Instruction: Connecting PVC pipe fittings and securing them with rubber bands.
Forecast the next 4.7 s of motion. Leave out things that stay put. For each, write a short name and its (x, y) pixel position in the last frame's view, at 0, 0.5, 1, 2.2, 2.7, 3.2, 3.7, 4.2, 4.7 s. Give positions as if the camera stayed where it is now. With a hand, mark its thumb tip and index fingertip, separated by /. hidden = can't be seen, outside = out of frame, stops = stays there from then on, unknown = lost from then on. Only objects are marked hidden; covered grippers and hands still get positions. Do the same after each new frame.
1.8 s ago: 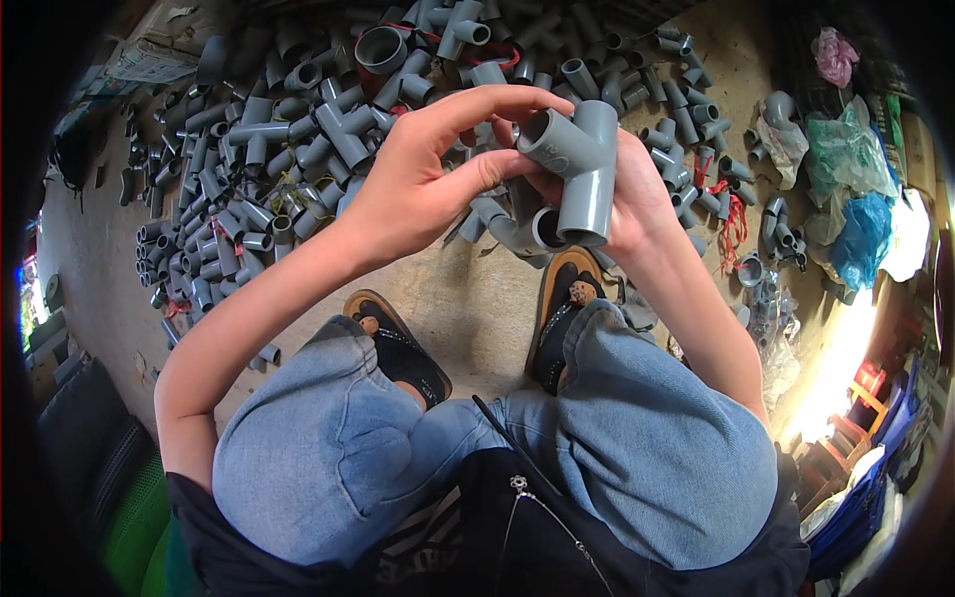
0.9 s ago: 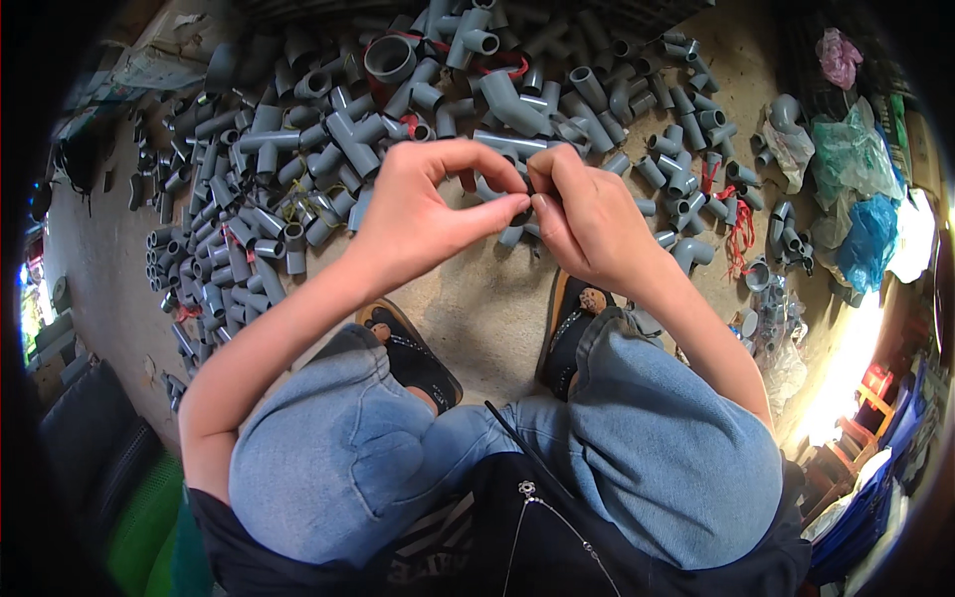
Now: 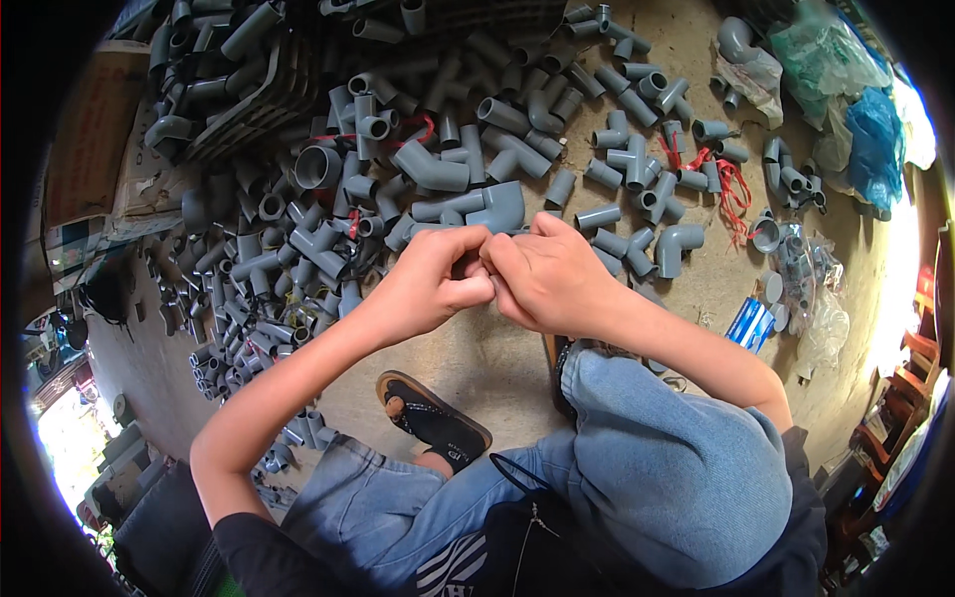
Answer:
string of grey PVC tee fittings: (510, 239) (466, 272) (465, 272) (466, 259) (467, 249) (456, 247) (455, 235) (453, 239) (472, 251)
dark grey rubber strip: hidden hidden hidden hidden hidden (455, 195) (447, 176) (448, 176) (453, 184)
left hand: (486, 284)/(473, 275) (455, 252)/(446, 258) (456, 252)/(436, 258) (446, 231)/(431, 214) (461, 194)/(474, 199) (444, 197)/(450, 188) (434, 157)/(437, 167) (442, 182)/(442, 182) (438, 163)/(441, 169)
right hand: (498, 283)/(499, 264) (479, 249)/(465, 231) (477, 263)/(463, 237) (476, 214)/(458, 199) (481, 194)/(453, 180) (469, 193)/(452, 182) (457, 174)/(444, 158) (460, 176)/(448, 157) (463, 206)/(469, 192)

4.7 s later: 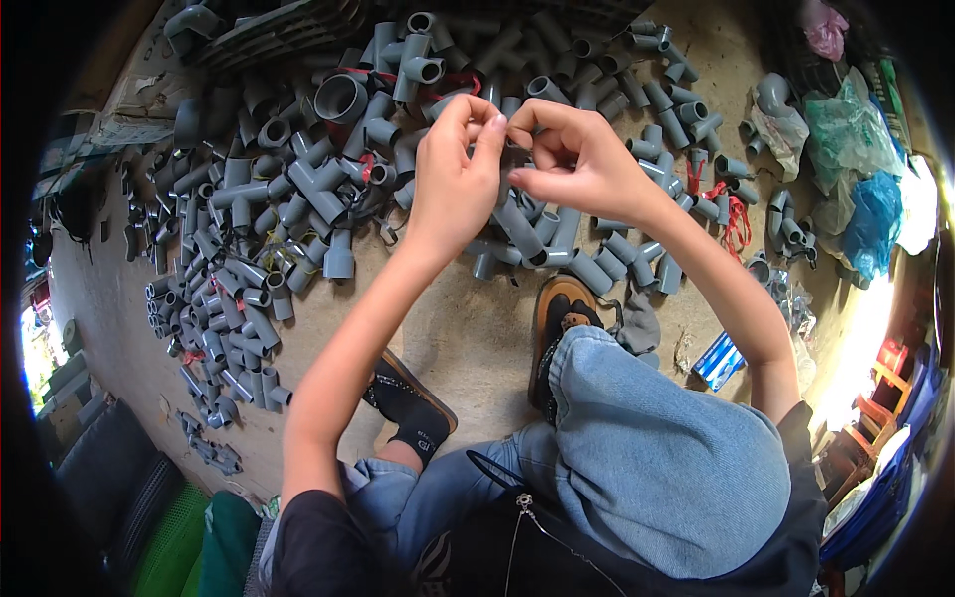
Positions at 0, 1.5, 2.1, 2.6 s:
string of grey PVC tee fittings: (512, 221) (474, 196) (475, 200) (474, 213)
dark grey rubber strip: (510, 146) (621, 146) (611, 169) (483, 52)
left hand: (499, 120)/(497, 128) (426, 89)/(430, 108) (441, 87)/(442, 115) (469, 104)/(456, 121)
right hand: (518, 171)/(527, 158) (815, 166)/(792, 194) (822, 171)/(806, 183) (478, 172)/(463, 134)

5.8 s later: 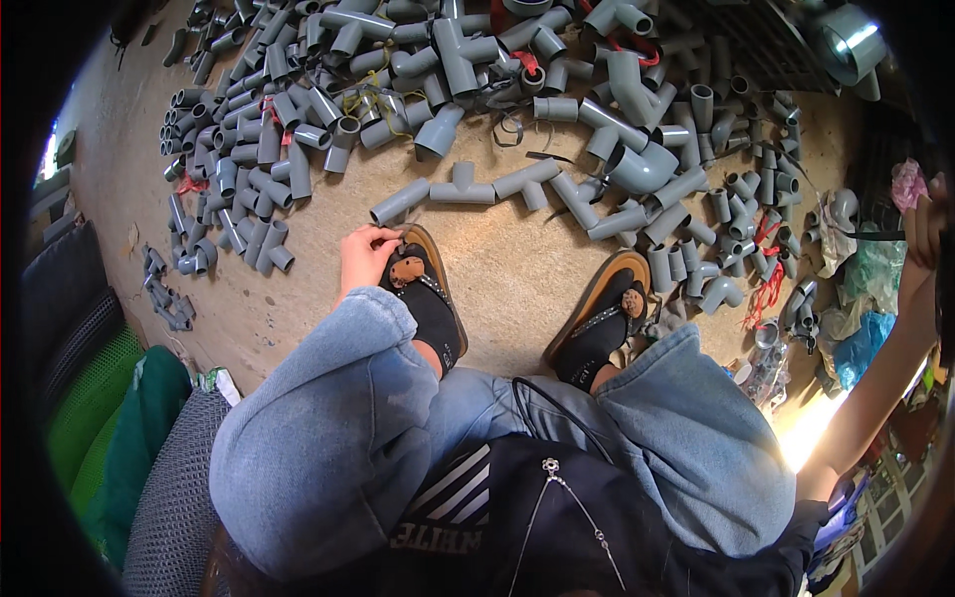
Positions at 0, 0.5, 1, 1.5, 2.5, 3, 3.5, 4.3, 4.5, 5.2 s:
dark grey rubber strip: hidden (879, 216) (873, 202) (859, 215) (876, 172) (852, 167) (755, 211) (730, 246) (738, 242) (732, 254)
tied bunch of grey PVC fittings: (618, 15) (618, 15) (618, 15) (618, 15) (618, 15) (618, 15) (618, 15) (684, 52) (689, 59) (673, 46)
left hand: (395, 243)/(393, 234) (397, 252)/(392, 245) (392, 266)/(403, 238) (394, 280)/(398, 245) (462, 289)/(466, 225) (456, 280)/(461, 227) (435, 127)/(428, 118) (682, 68)/(673, 47) (712, 80)/(686, 50) (694, 44)/(680, 50)

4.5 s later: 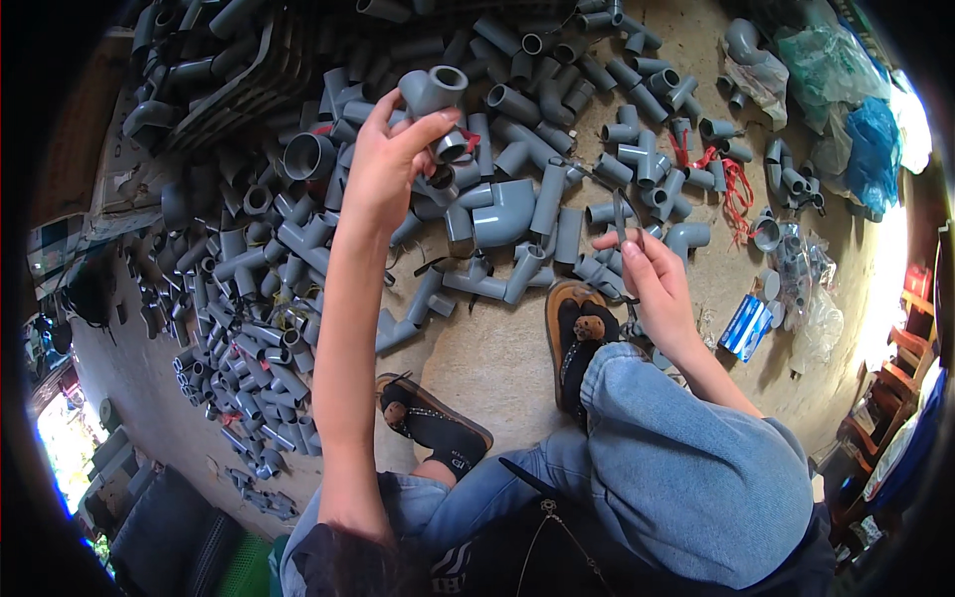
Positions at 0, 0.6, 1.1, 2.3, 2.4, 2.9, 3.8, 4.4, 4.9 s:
dark grey rubber strip: (621, 221) (620, 240) (609, 272) hidden hidden (703, 167) (737, 142) (543, 165) (625, 145)
tied bunch of grey PVC fittings: (434, 104) (404, 122) (326, 141) (373, 158) (382, 162) (279, 132) (331, 79) (587, 136) (612, 124)
left hand: (451, 114)/(431, 95) (400, 111)/(413, 114) (329, 122)/(340, 125) (392, 155)/(386, 137) (396, 152)/(400, 128) (155, 238)/(291, 61) (275, 93)/(282, 33) (432, 155)/(429, 61) (533, 154)/(532, 125)
right hand: (627, 244)/(599, 248) (622, 250)/(597, 256) (626, 260)/(595, 236) (912, 190)/(909, 172) (806, 175)/(797, 137) (705, 190)/(682, 178) (718, 153)/(692, 129) (516, 211)/(518, 176) (582, 148)/(565, 143)

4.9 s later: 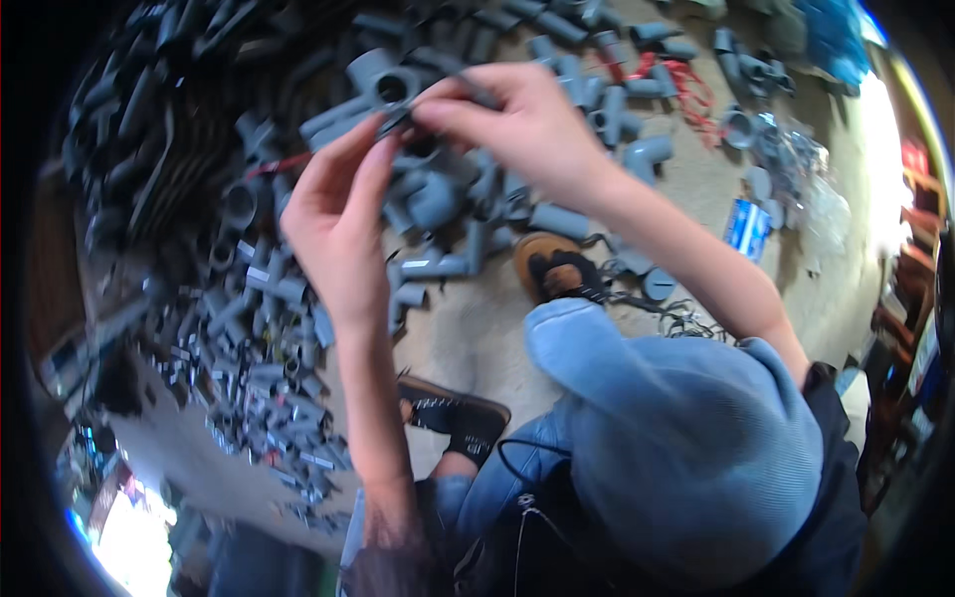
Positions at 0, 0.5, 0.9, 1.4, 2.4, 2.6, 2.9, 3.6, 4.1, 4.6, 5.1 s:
dark grey rubber strip: (477, 90) (449, 89) (428, 104) (412, 121) (433, 156) (415, 131) (395, 112) (411, 175) (367, 150) (368, 75) (394, 110)
tied bunch of grey PVC fittings: (385, 93) (377, 149) (368, 152) (374, 157) (419, 204) (413, 176) (409, 148) (412, 201) (379, 183) (381, 165) (397, 186)
left hand: (383, 145)/(377, 116) (375, 169)/(343, 137) (387, 182)/(353, 156) (419, 197)/(381, 198) (400, 180)/(425, 148) (383, 161)/(402, 136) (379, 129)/(393, 111) (366, 184)/(369, 155) (339, 126)/(344, 131) (346, 153)/(330, 117) (362, 177)/(340, 132)
right hand: (425, 116)/(416, 118) (401, 132)/(396, 132) (408, 154)/(415, 159) (433, 185)/(434, 166) (454, 171)/(415, 167) (436, 143)/(403, 128) (414, 119)/(392, 101) (440, 167)/(392, 159) (393, 145)/(348, 130) (388, 119)/(358, 90) (371, 143)/(366, 146)

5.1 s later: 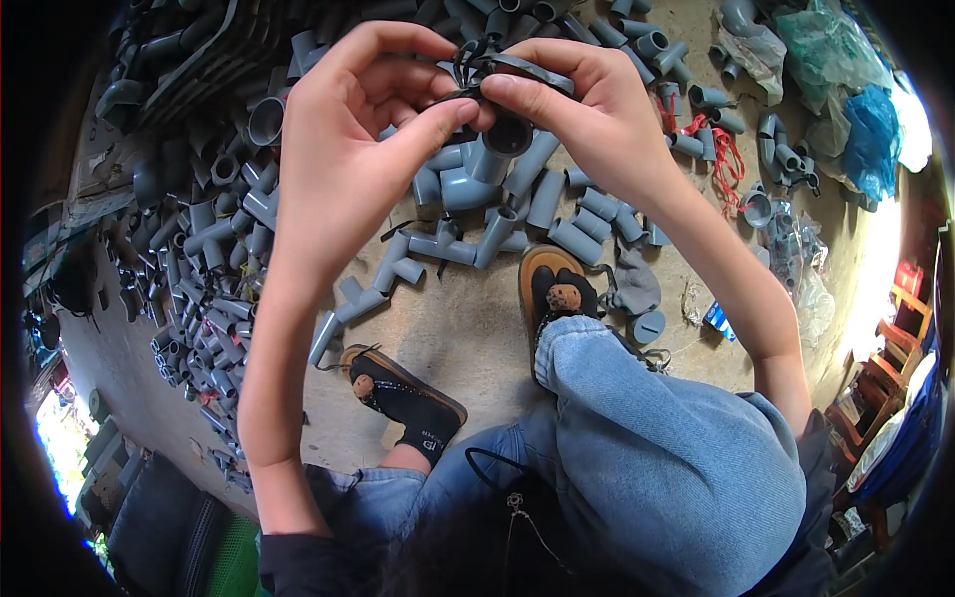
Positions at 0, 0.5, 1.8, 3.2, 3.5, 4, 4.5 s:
dark grey rubber strip: (530, 70) (512, 89) (536, 44) (549, 89) (506, 96) (497, 113) (496, 155)
tied bunch of grey PVC fittings: (498, 143) (469, 118) (478, 121) (475, 104) (451, 99) (454, 94) (457, 88)
left hand: (471, 117)/(466, 63) (448, 102)/(444, 93) (475, 87)/(482, 68) (478, 128)/(427, 98) (459, 147)/(424, 129) (470, 166)/(459, 130) (461, 187)/(464, 152)
right hand: (495, 89)/(478, 91) (497, 88)/(492, 64) (519, 68)/(493, 64) (524, 115)/(521, 83) (497, 136)/(504, 93) (487, 160)/(508, 125) (480, 175)/(484, 148)

